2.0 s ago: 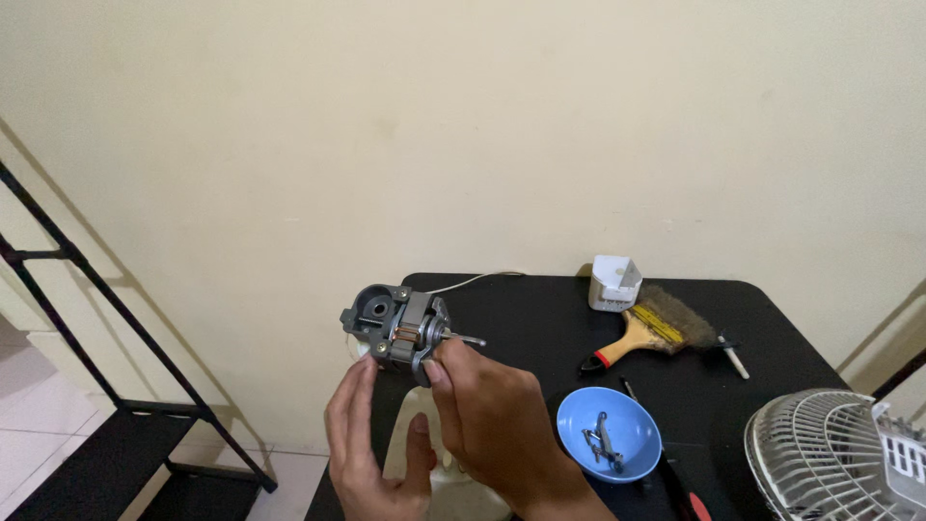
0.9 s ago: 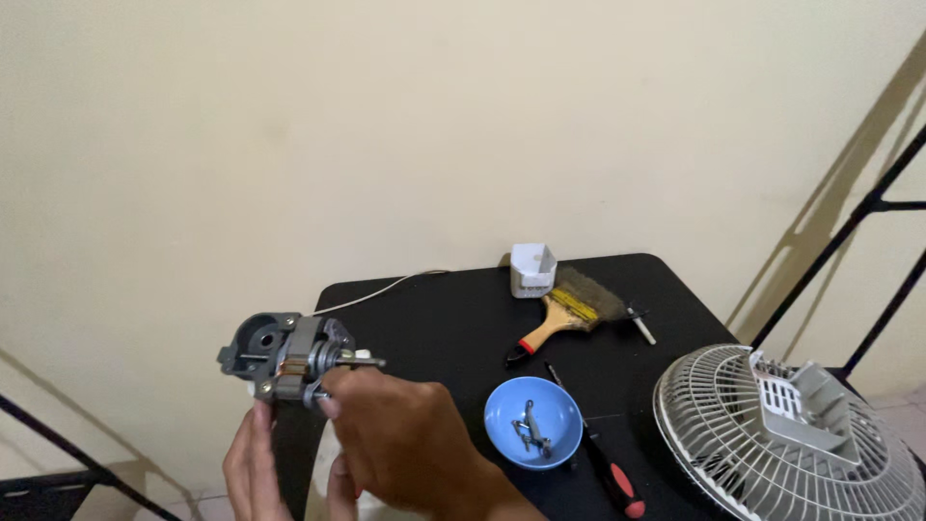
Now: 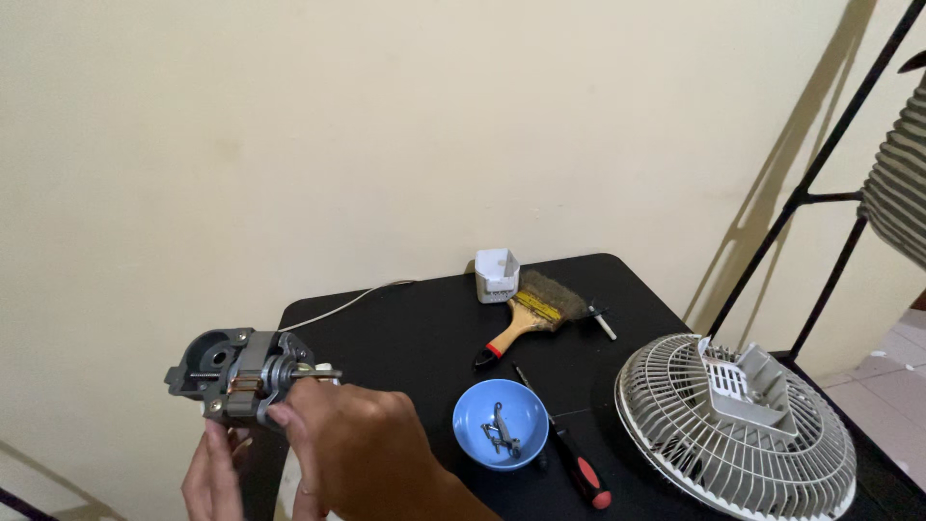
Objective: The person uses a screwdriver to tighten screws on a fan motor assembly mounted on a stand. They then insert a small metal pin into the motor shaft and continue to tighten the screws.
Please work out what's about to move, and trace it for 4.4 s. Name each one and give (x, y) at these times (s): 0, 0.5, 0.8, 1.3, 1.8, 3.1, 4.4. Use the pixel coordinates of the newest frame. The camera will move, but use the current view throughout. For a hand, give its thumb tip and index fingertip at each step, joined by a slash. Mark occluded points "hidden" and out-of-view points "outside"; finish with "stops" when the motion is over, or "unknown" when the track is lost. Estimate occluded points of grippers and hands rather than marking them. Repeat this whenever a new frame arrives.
left hand: (295, 435)/(202, 418) (282, 441)/(213, 435) (282, 471)/(196, 421) (281, 478)/(200, 420) (287, 479)/(201, 421) (292, 471)/(205, 418) (301, 475)/(207, 413)
right hand: (276, 417)/(306, 418) (271, 421)/(291, 415) (281, 420)/(298, 414) (269, 417)/(281, 406) (275, 417)/(292, 414) (274, 413)/(291, 415) (270, 409)/(294, 424)

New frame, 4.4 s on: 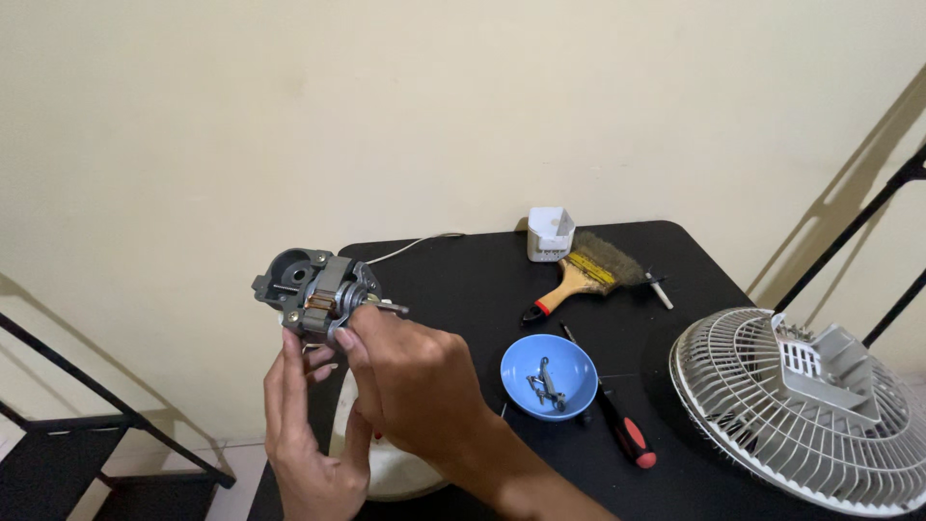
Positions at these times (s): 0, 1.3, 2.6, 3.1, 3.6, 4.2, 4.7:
red and black screwdriver: (605, 395) (605, 395) (605, 395) (606, 401) (607, 406) (622, 370) (579, 385)
left hand: (364, 401)/(285, 331) (362, 402)/(283, 337) (363, 408)/(284, 341) (364, 418)/(290, 371) (400, 444)/(388, 419) (395, 451)/(380, 427) (462, 467)/(458, 438)
right hand: (345, 331)/(365, 349) (349, 336)/(361, 333) (342, 337)/(357, 341) (500, 389)/(525, 386) (612, 440)/(637, 391) (636, 417)/(645, 378) (599, 428)/(596, 381)

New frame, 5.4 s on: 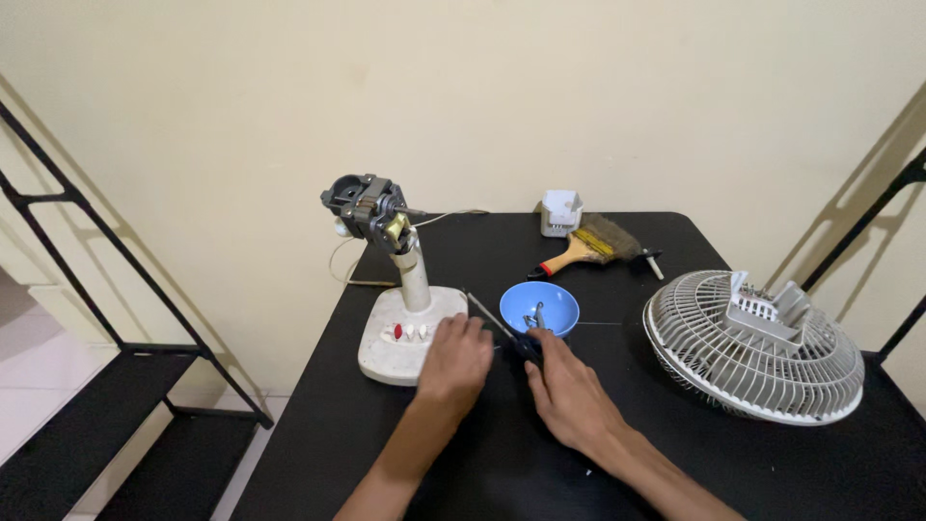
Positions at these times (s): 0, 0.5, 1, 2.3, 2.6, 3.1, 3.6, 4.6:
red and black screwdriver: (522, 343) (513, 362) hidden hidden hidden hidden hidden hidden
long thin metal screw: (473, 330) (455, 322) (454, 340) (457, 299) (457, 314) (453, 311) (454, 318) (447, 318)
left hand: (488, 347)/(482, 338) (451, 326)/(446, 325) (449, 317)/(464, 319) (432, 304)/(443, 301) (432, 304)/(443, 299) (440, 309)/(448, 303) (444, 320)/(444, 307) (443, 322)/(453, 327)
right hand: (529, 365)/(531, 328) (523, 389)/(524, 345) (450, 357)/(463, 318) (459, 303)/(465, 295) (458, 319)/(465, 313) (461, 319)/(457, 307) (460, 323)/(462, 319) (455, 334)/(455, 317)

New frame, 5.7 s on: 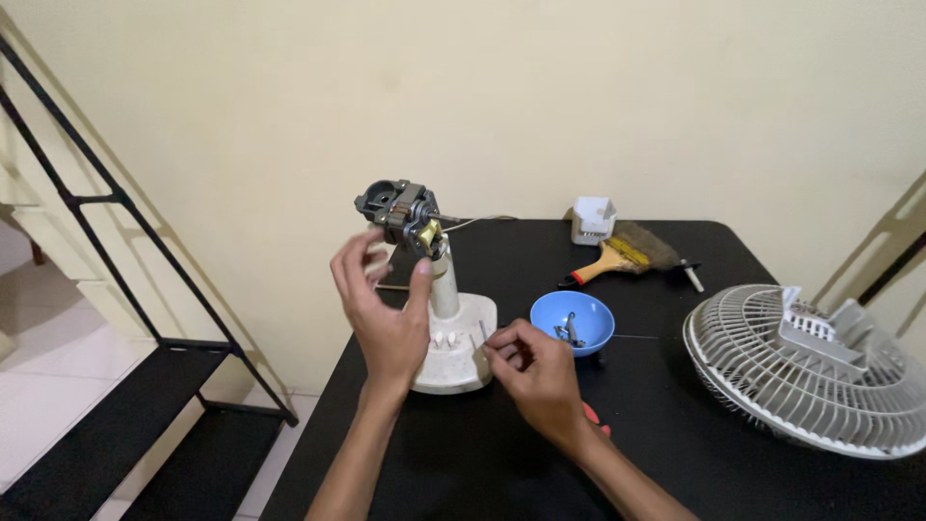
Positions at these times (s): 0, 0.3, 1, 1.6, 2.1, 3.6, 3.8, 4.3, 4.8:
long thin metal screw: (483, 333) (498, 291) (496, 252) (521, 287) (531, 311) (529, 310) (529, 312) (525, 310) (516, 256)
left hand: (428, 262)/(382, 229) (455, 251)/(390, 196) (441, 245)/(364, 207) (520, 302)/(506, 260) (524, 318)/(519, 312) (520, 317)/(517, 310) (518, 319)/(517, 311) (517, 316)/(514, 301) (458, 284)/(452, 272)
right hand: (489, 353)/(490, 350) (499, 310)/(503, 311) (513, 265)/(510, 261) (544, 284)/(532, 282) (543, 308)/(540, 309) (541, 310)/(535, 309) (541, 311)/(535, 312) (536, 313)/(528, 312) (534, 258)/(528, 252)

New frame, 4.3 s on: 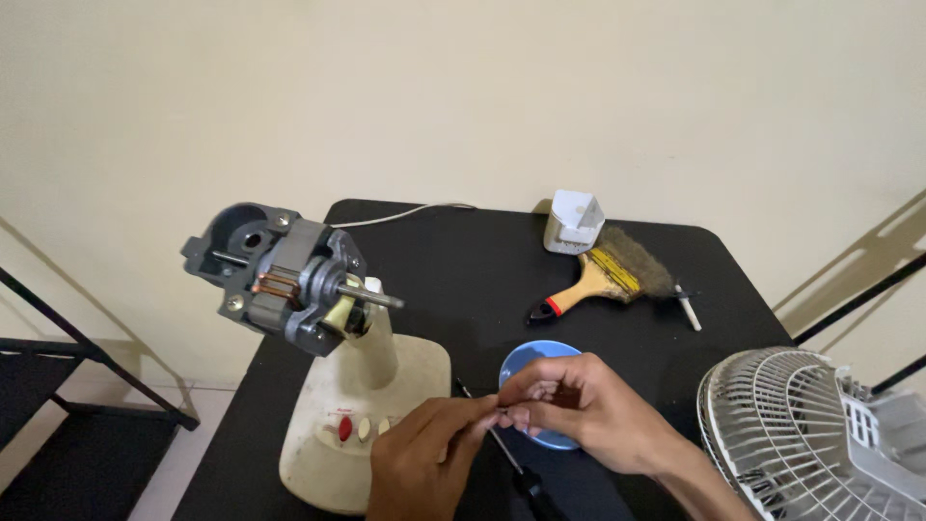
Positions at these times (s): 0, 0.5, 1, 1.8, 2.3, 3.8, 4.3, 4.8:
long thin metal screw: (501, 410) (492, 328) (380, 263) (366, 267) (356, 256) hidden hidden hidden
left hand: (488, 421)/(485, 398) (399, 376)/(390, 356) (335, 345)/(209, 283) (336, 351)/(234, 278) (337, 351)/(235, 280) (328, 356)/(223, 289) stops
right hand: (517, 415)/(504, 408) (521, 337)/(511, 324) (406, 274)/(404, 266) (383, 284)/(386, 272) (367, 258)/(371, 283) (352, 262)/(370, 285) (346, 266)/(383, 284) (352, 253)/(380, 282)

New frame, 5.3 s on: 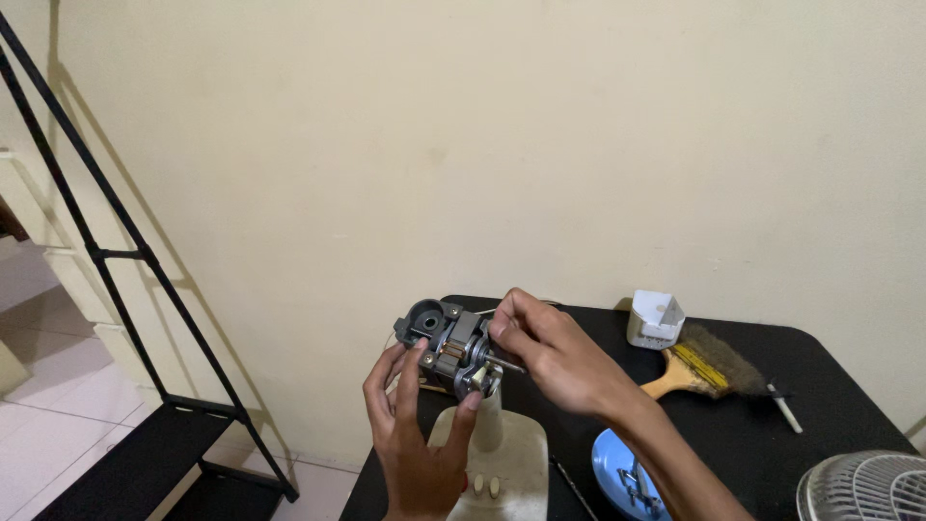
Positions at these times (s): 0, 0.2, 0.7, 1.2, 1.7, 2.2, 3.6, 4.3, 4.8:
red and black screwdriver: (577, 493) (577, 493) (577, 493) (577, 493) (577, 493) (577, 493) outside (663, 455) (639, 441)
left hand: (475, 395)/(420, 343) (475, 396)/(418, 343) (473, 395)/(421, 343) (474, 393)/(420, 342) (475, 392)/(420, 341) (475, 394)/(423, 342) (577, 491)/(579, 478) (465, 412)/(420, 382) (461, 407)/(413, 357)
right hand: (495, 318)/(505, 346) (502, 307)/(516, 351) (501, 322)/(505, 345) (496, 312)/(506, 347) (497, 313)/(509, 354) (505, 301)/(513, 356) outside (689, 505)/(689, 474) (646, 496)/(641, 445)

